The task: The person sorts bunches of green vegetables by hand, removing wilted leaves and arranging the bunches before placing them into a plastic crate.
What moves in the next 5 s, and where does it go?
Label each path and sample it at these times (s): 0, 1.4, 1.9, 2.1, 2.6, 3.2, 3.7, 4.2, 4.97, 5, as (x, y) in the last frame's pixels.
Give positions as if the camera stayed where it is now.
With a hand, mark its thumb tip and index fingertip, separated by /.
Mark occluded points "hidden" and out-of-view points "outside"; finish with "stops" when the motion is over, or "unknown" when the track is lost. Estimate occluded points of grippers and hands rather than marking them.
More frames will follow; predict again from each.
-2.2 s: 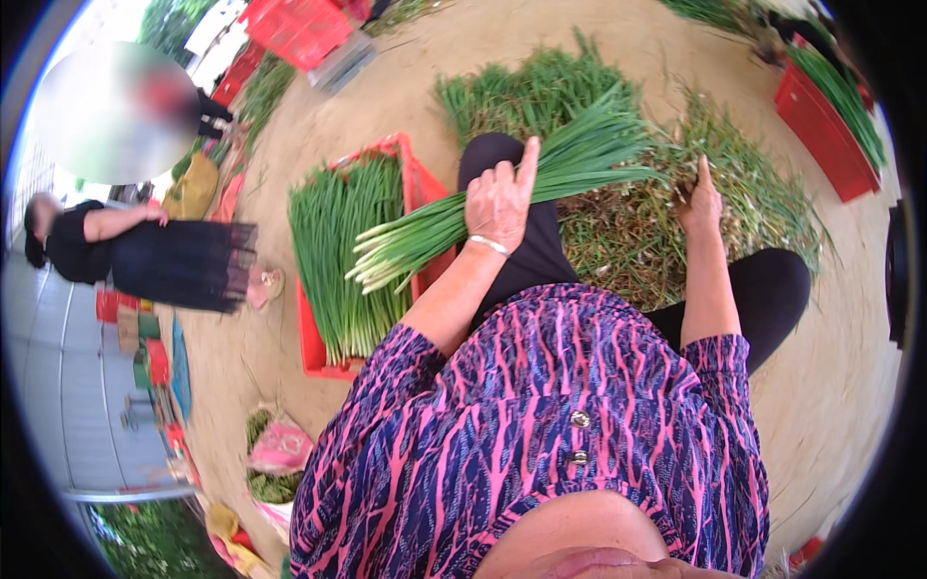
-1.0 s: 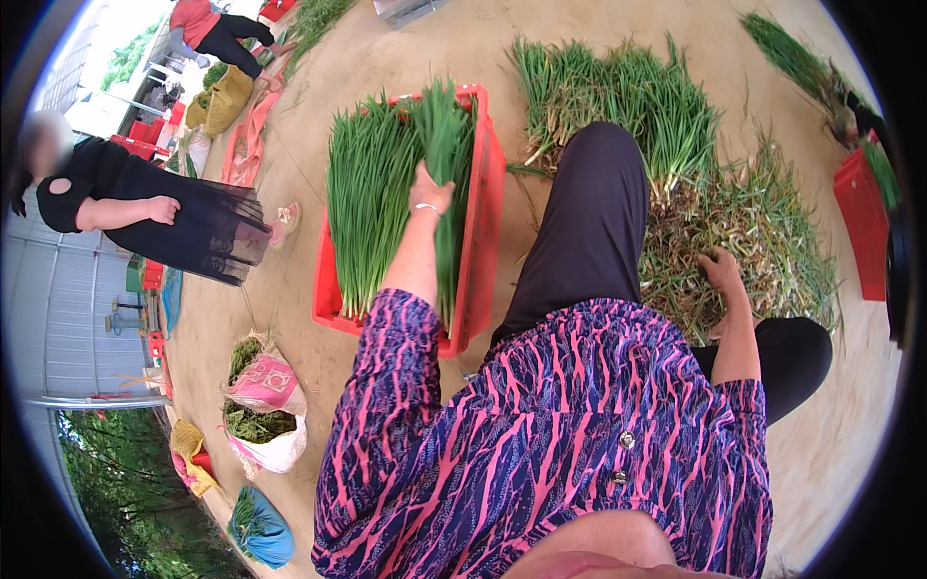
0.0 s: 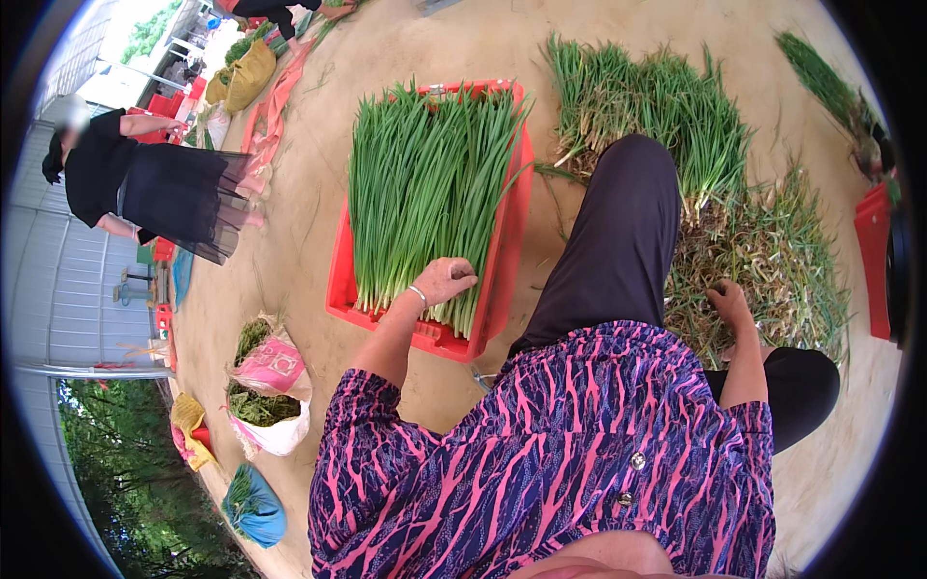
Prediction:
left hand: (475, 281)/(469, 279) (446, 146)/(441, 141) (447, 143)/(440, 141) (442, 141)/(440, 138) (443, 143)/(444, 138) (448, 149)/(448, 147) (449, 151)/(445, 141) (451, 151)/(446, 136) (460, 136)/(453, 138) (457, 134)/(451, 137)
right hand: (708, 291)/(712, 291) (701, 326)/(707, 325) (699, 333)/(702, 332) (698, 329)/(702, 329) (694, 328)/(699, 325) (693, 331)/(698, 328) (691, 328)/(697, 326) (690, 332)/(696, 330) (692, 338)/(698, 334) (691, 339)/(696, 335)

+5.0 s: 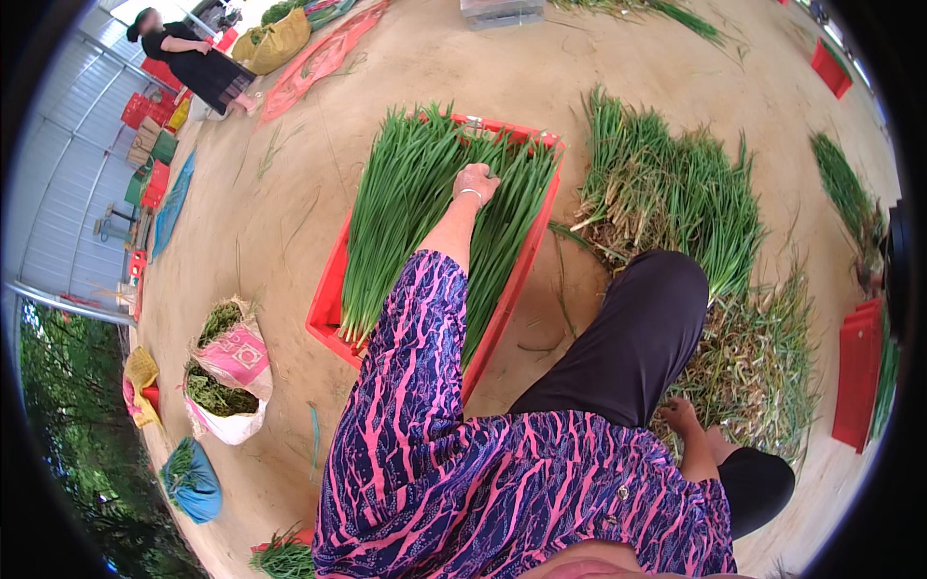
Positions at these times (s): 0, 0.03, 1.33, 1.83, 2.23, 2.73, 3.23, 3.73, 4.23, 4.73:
left hand: (497, 178)/(489, 177) (495, 176)/(488, 176) (369, 178)/(370, 178) (477, 217)/(494, 186) (403, 174)/(404, 168) (400, 174)/(396, 171) (395, 171)/(393, 169) (412, 179)/(408, 173) (408, 179)/(406, 177) (394, 176)/(392, 175)
right hand: (663, 411)/(669, 407) (661, 411)/(667, 408) (668, 429)/(671, 424) (669, 434)/(674, 430) (667, 427)/(673, 421) (665, 430)/(672, 425) (663, 431)/(669, 427) (665, 437)/(674, 430) (664, 433)/(669, 427) (657, 429)/(666, 424)

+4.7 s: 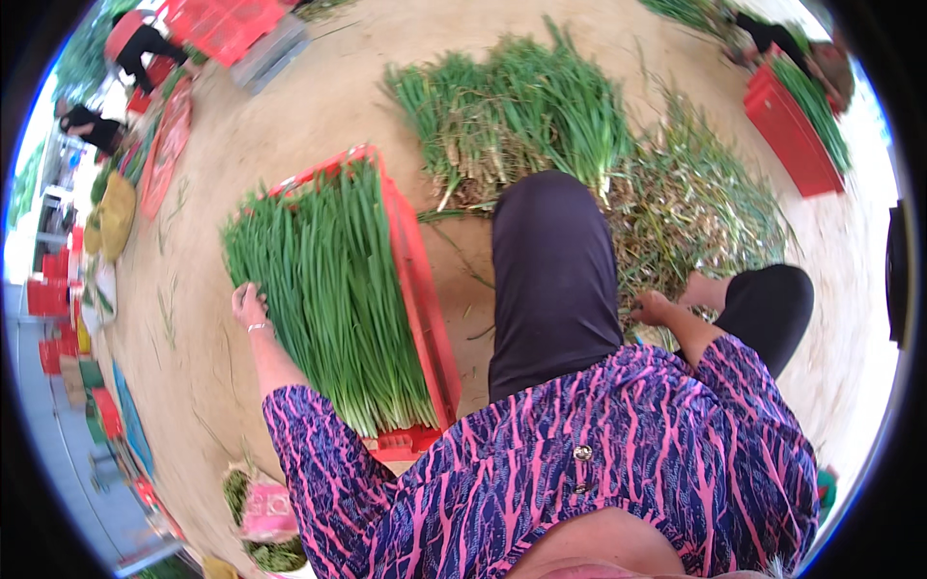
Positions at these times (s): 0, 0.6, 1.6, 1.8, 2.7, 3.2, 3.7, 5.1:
bunch of green onions with yellowed outer leaves: (584, 123) (584, 123) (615, 106) (608, 102) (614, 92) (601, 128) (603, 111) (607, 79)
left hand: (250, 282)/(249, 280) (224, 232)/(220, 233) (533, 188)/(539, 184) (550, 177)/(563, 163) (542, 227)/(563, 206) (552, 203)/(562, 186) (578, 215)/(570, 208) (559, 181)/(563, 183)
right hand: (631, 315)/(636, 304) (610, 187)/(618, 191) (604, 161)/(616, 163) (602, 153)/(607, 160) (611, 146)/(603, 144) (577, 180)/(584, 185) (597, 192)/(596, 182) (631, 161)/(621, 163)

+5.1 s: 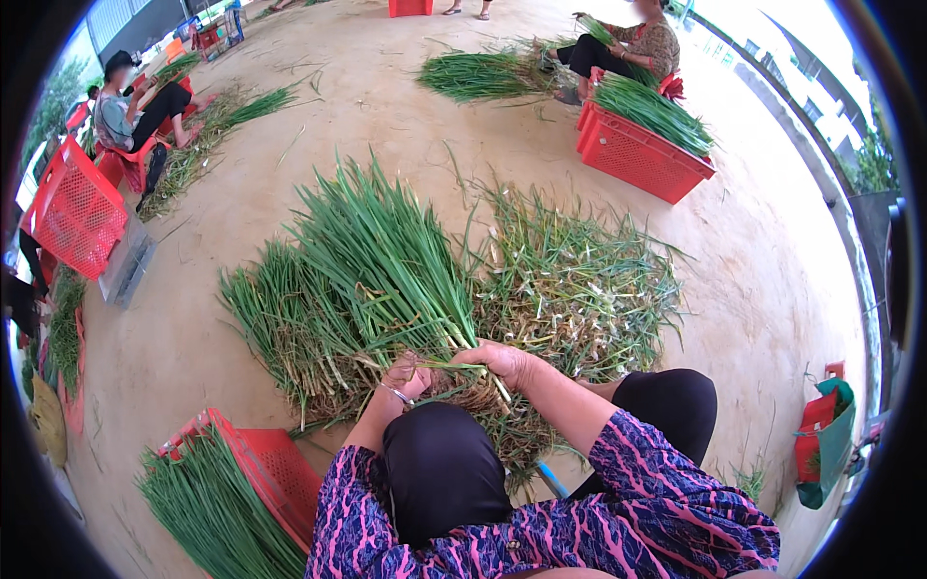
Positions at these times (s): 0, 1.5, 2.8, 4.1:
bunch of green onions with yellowed outer leaves: (413, 282) (485, 288) (382, 362) (309, 366)
clump of roots and wilted leaves: hidden (550, 424) (537, 483) (579, 297)
left hand: (408, 363)/(413, 362) (373, 360)/(380, 321) (384, 352)/(387, 315) (308, 343)/(303, 339)
right hand: (452, 363)/(444, 365) (548, 377)/(516, 352) (549, 435)/(482, 419) (589, 348)/(614, 311)

